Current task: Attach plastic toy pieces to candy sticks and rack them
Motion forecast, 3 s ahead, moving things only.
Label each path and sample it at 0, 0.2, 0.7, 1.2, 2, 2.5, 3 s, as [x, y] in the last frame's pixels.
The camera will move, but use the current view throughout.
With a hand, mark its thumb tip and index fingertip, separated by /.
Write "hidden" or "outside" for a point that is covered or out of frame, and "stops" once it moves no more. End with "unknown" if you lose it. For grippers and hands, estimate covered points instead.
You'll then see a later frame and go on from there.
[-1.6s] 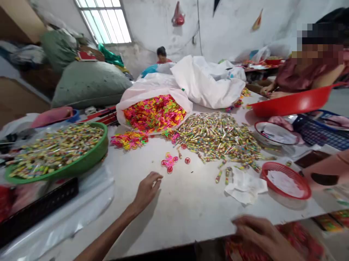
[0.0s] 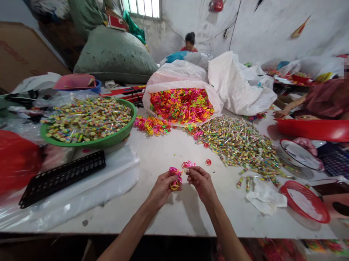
pink toy bicycle with yellow wheel: [175, 178] [181, 185] [182, 186] [183, 191] [160, 160] stops
candy stick: [186, 171] [182, 176] [185, 186] [186, 191] [164, 167] stops
pink toy bicycle with red wheels: [189, 165] [189, 165] [189, 165] [189, 165] [194, 167] [188, 182] [188, 188]
left hand: [180, 177]/[180, 177] [182, 187]/[183, 185] [182, 187]/[182, 180] [183, 192]/[185, 187] [193, 166]/[196, 167] [192, 181]/[189, 181] [191, 186]/[188, 186]
right hand: [191, 170]/[191, 168] [187, 175]/[187, 172] [191, 183]/[188, 182] [189, 188]/[188, 190] [225, 157]/[222, 157] [196, 182]/[193, 182] [195, 187]/[193, 189]

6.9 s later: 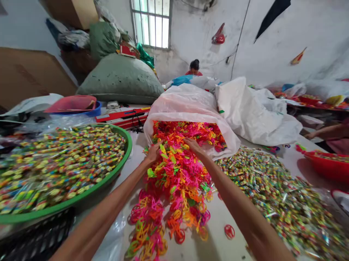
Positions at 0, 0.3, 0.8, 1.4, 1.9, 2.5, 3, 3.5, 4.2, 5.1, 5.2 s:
heap of colorful plastic toys: [174, 167] [177, 187] [175, 196] stops
left hand: [169, 144]/[169, 142] [164, 170]/[168, 158] outside outside/[176, 246] outside outside outside outside outside outside outside
right hand: [186, 140]/[183, 139] [221, 180]/[216, 172] outside outside outside outside outside outside outside outside outside

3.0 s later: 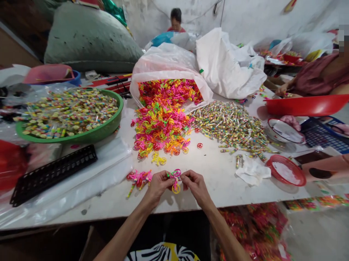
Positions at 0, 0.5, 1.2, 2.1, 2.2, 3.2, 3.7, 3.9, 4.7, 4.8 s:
pink toy bicycle with green handlebar: [176, 181] [167, 175] stops
yellow toy bicycle: [159, 159] [162, 158] [178, 170] [179, 176] [179, 176] [188, 171] stops
candy stick: hidden hidden [182, 170] [184, 175] [183, 175] [195, 166] stops
lime green toy bicycle: hidden hidden hidden hidden hidden [153, 147] [162, 164] [170, 168] [175, 178] [175, 179]
candy stick: hidden hidden hidden hidden hidden [212, 138] [204, 146] [175, 162] [179, 174] [179, 175]
left hand: [178, 179]/[175, 180] [156, 158]/[161, 159] [180, 170]/[182, 169] [181, 178]/[184, 177] [182, 177]/[184, 178] [155, 150]/[155, 144] [160, 169]/[160, 167] [168, 172]/[168, 172] [174, 178]/[177, 174] [174, 179]/[177, 173]
right hand: [182, 176]/[181, 179] [212, 154]/[210, 151] [184, 169]/[183, 170] [184, 172]/[185, 175] [182, 173]/[185, 175] [213, 140]/[210, 138] [203, 146]/[202, 141] [177, 161]/[178, 156] [182, 175]/[181, 170] [183, 176]/[181, 171]

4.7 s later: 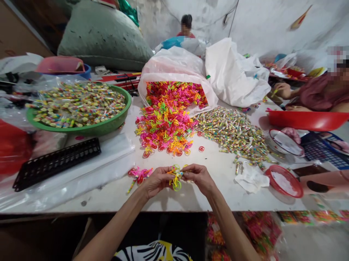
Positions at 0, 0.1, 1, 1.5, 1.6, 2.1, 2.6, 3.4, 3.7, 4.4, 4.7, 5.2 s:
pink toy bicycle with red wheels: hidden hidden hidden [150, 143] [153, 149] [171, 166] [164, 186] [165, 182] [158, 182] [171, 159] [150, 160] [151, 169]
candy stick: hidden hidden hidden [210, 138] [212, 140] [195, 156] [170, 181] [162, 189] [159, 191] [158, 188] [158, 187] [153, 190]
left hand: [177, 178]/[179, 174] [177, 178]/[180, 173] [156, 143]/[159, 140] [154, 143]/[151, 141] [157, 149]/[155, 147] [170, 175]/[173, 162] [177, 170]/[177, 162] [168, 164]/[171, 163] [160, 158]/[165, 161] unknown
right hand: [184, 175]/[183, 170] [185, 176]/[184, 171] [211, 145]/[210, 142] [210, 140]/[212, 137] [206, 141]/[210, 139] [177, 167]/[176, 167] [169, 184]/[166, 184] [163, 177]/[161, 186] [157, 182]/[154, 189] [179, 155]/[178, 154] [165, 186]/[160, 184] [158, 187]/[158, 188]

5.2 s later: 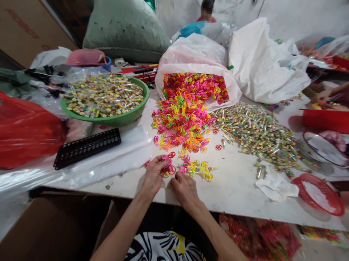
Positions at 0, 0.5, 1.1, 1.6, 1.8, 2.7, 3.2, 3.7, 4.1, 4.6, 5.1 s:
pink toy bicycle with red wheels: [169, 163] [177, 168] [186, 173] [185, 175] [183, 175] [187, 174] stops
candy stick: [170, 183] [188, 172] [192, 174] [189, 175] [188, 176] hidden hidden hidden hidden hidden hidden
yellow toy bicycle with red wheel: hidden hidden hidden hidden hidden [180, 150] [193, 165] [193, 168] [196, 168] [210, 160] [210, 160]
candy stick: hidden hidden hidden hidden hidden [232, 141] [197, 166] [197, 169] [199, 171] hidden hidden
left hand: [170, 161]/[166, 157] [176, 168]/[174, 162] [188, 173]/[185, 167] [187, 173]/[183, 168] [186, 173]/[181, 169] [182, 152]/[177, 147] [190, 167]/[187, 158] [192, 169]/[190, 160] [195, 172]/[192, 164] [177, 157]/[184, 155] [174, 152]/[175, 149]
right hand: [174, 181]/[174, 182] [188, 176]/[185, 174] [196, 174]/[194, 170] [193, 176]/[191, 172] [190, 176]/[188, 173] [229, 142]/[228, 144] [202, 163]/[198, 164] [202, 170]/[199, 167] [203, 173]/[201, 169] [211, 164]/[209, 162] [243, 149]/[239, 145]

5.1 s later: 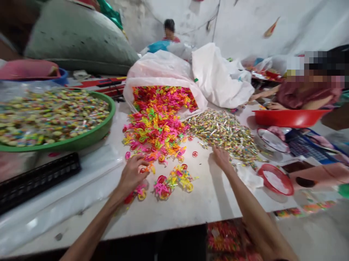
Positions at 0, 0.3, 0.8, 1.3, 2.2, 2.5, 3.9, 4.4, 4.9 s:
orange toy bicycle: [146, 167] [151, 176] [162, 188] [164, 189] [171, 176] [171, 176] hidden hidden hidden
candy stick: hidden [180, 175] [168, 183] [169, 185] hidden hidden hidden hidden hidden
left hand: [146, 170]/[147, 166] [159, 175]/[155, 166] [162, 186]/[164, 178] [163, 188]/[160, 183] [137, 168]/[146, 162] [136, 164]/[143, 162] unknown
right hand: [214, 152]/[211, 149] [185, 171]/[185, 167] [171, 184]/[171, 182] [174, 187]/[173, 183] [185, 170]/[183, 167] [209, 148]/[205, 145] unknown

